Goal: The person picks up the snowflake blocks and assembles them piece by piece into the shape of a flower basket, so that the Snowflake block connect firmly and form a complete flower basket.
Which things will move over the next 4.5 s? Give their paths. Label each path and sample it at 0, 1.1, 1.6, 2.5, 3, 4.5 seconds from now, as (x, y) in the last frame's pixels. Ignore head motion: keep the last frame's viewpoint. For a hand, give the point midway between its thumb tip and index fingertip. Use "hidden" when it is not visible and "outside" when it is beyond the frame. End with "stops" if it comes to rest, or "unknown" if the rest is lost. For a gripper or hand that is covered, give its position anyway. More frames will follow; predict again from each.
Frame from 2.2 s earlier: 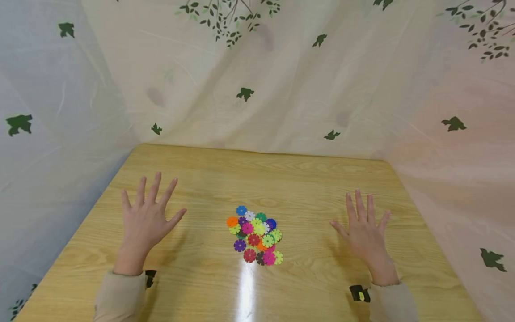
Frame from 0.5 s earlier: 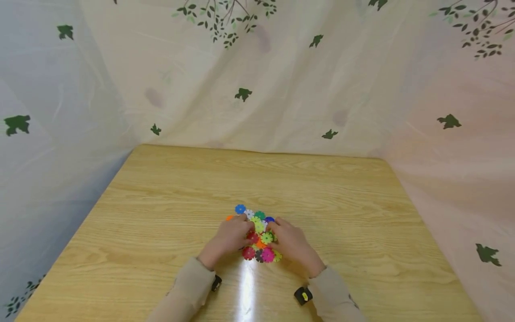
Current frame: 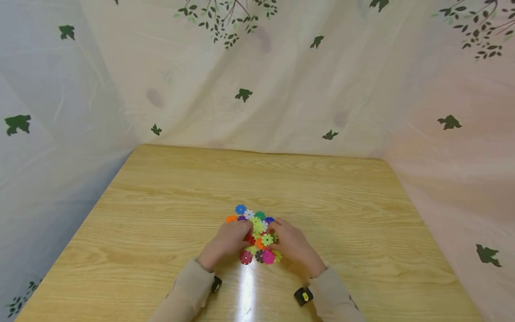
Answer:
red snowflake block: (250, 240) (254, 232) (257, 231) (241, 227) (244, 228) (248, 229)
lime snowflake block: (268, 240) (279, 234) (279, 234) (234, 228) (235, 229) (240, 230)
green snowflake block: hidden (268, 244) (268, 244) (271, 240) (271, 228) (271, 229)
left hand: (250, 241) (255, 234) (259, 233) (250, 231) (251, 231) (258, 230)
right hand: (268, 241) (264, 231) (268, 232) (269, 243) (270, 229) (268, 231)

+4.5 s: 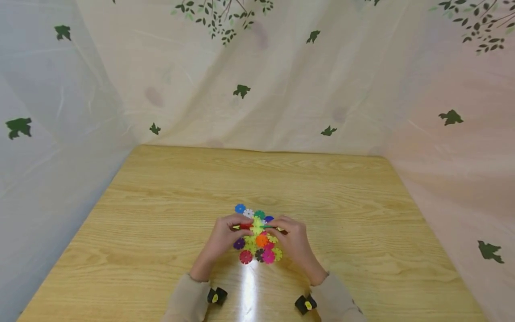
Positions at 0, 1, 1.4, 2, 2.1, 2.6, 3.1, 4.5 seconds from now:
red snowflake block: (245, 226) (233, 222) (233, 222) (240, 226) (240, 226) (242, 227) (245, 229) (239, 226)
green snowflake block: (268, 227) (253, 225) (254, 225) (261, 232) stops
lime snowflake block: (273, 238) (273, 238) (272, 234) (262, 222) (262, 222) (262, 225) (262, 229) (259, 224)
left hand: (255, 228) (245, 223) (245, 224) (250, 229) stops
right hand: (265, 229) (272, 231) (274, 235) (266, 222) (265, 223) (265, 224) (268, 227) (264, 224)

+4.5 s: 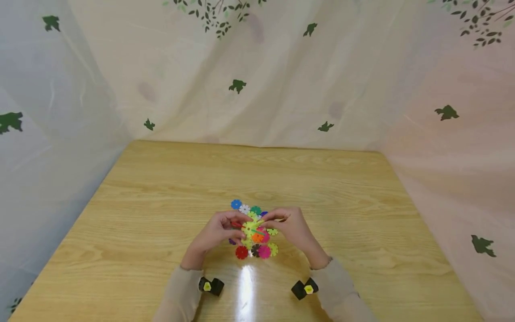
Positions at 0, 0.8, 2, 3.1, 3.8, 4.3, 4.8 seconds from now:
red snowflake block: (237, 224) (240, 226) (250, 204) (245, 202) (250, 205) stops
green snowflake block: (260, 233) (261, 236) (255, 223) (243, 220) (247, 222) (241, 222) (242, 224)
orange snowflake block: (257, 238) (257, 238) (257, 238) (256, 213) (257, 217) (253, 215) (255, 219)
left hand: (249, 228) (251, 228) (250, 212) (242, 210) (247, 214) stops
right hand: (262, 222) (265, 225) (263, 220) (257, 215) (259, 217) (271, 225) (272, 219)

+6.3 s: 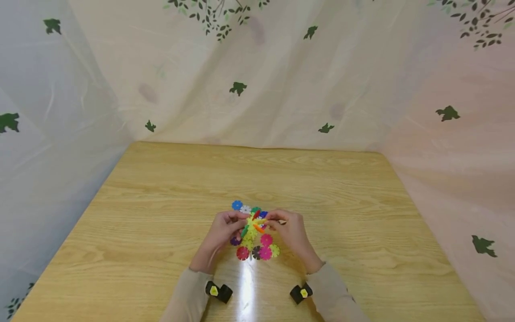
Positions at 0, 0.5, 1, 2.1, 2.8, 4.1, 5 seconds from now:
red snowflake block: (257, 215) (260, 217) (261, 217) (253, 220) (249, 216) hidden (247, 230)
green snowflake block: (245, 231) (247, 233) (249, 232) (264, 236) hidden hidden (269, 231)
orange snowflake block: (258, 228) (261, 231) (263, 232) hidden (265, 214) (267, 216) (245, 219)
left hand: (250, 220) (253, 222) (254, 221) (261, 222) (256, 223) (259, 219) (252, 228)

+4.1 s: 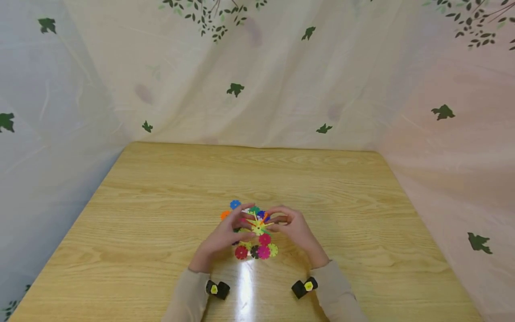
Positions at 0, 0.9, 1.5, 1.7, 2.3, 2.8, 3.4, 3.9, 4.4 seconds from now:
red snowflake block: hidden (244, 230) (235, 215) (236, 215) (240, 225) (242, 225) (243, 228) (245, 228) hidden
green snowflake block: hidden (267, 232) (251, 219) (251, 218) (256, 214) (257, 213) (257, 213) (260, 214) (251, 208)
orange snowflake block: (265, 216) (243, 220) (228, 223) (228, 223) (241, 212) (244, 213) (245, 215) (246, 215) (237, 211)
pink snowflake block: (265, 240) (265, 240) (265, 240) (265, 242) (263, 224) (262, 221) (263, 221) (264, 222) (255, 215)
left hand: (257, 219) (250, 229) (238, 223) (237, 224) (243, 226) (246, 220) (249, 221) (250, 222) (243, 219)
right hand: (267, 219) (267, 221) (264, 240) (265, 242) (266, 222) stops

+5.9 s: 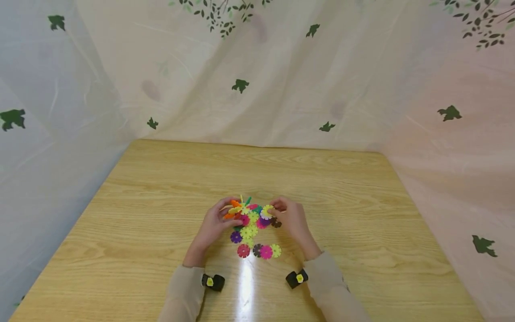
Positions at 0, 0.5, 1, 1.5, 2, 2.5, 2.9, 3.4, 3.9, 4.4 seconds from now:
green snowflake block: (248, 201) (249, 201) (253, 201) (255, 201) (259, 201) (258, 202) (256, 206) (248, 212) (241, 209) (240, 209)
orange snowflake block: (235, 204) (236, 204) (240, 203) (243, 204) (246, 204) (248, 210) (247, 217) (246, 224) (240, 221) (240, 221)
pink snowflake block: (253, 207) (254, 207) (257, 205) (261, 206) (264, 206) (265, 205) (264, 210) (255, 209) (247, 207) (246, 207)
pale yellow snowflake block: (267, 211) (265, 217) (261, 211) (260, 211) (262, 212) (265, 211) (264, 215) (261, 214) (255, 211) (254, 210)
white snowflake block: (266, 214) (262, 220) (263, 227) (263, 227) (263, 227) (263, 227) (263, 227) (263, 227) (262, 229) (263, 217)
left hand: (242, 211) (244, 211) (247, 211) (251, 210) (253, 211) (252, 211) (254, 214) (253, 218) (248, 215) (247, 213)
right hand: (269, 209) (268, 215) (261, 212) (262, 213) (263, 213) (268, 212) (269, 212) (265, 214) (263, 228) (265, 216)

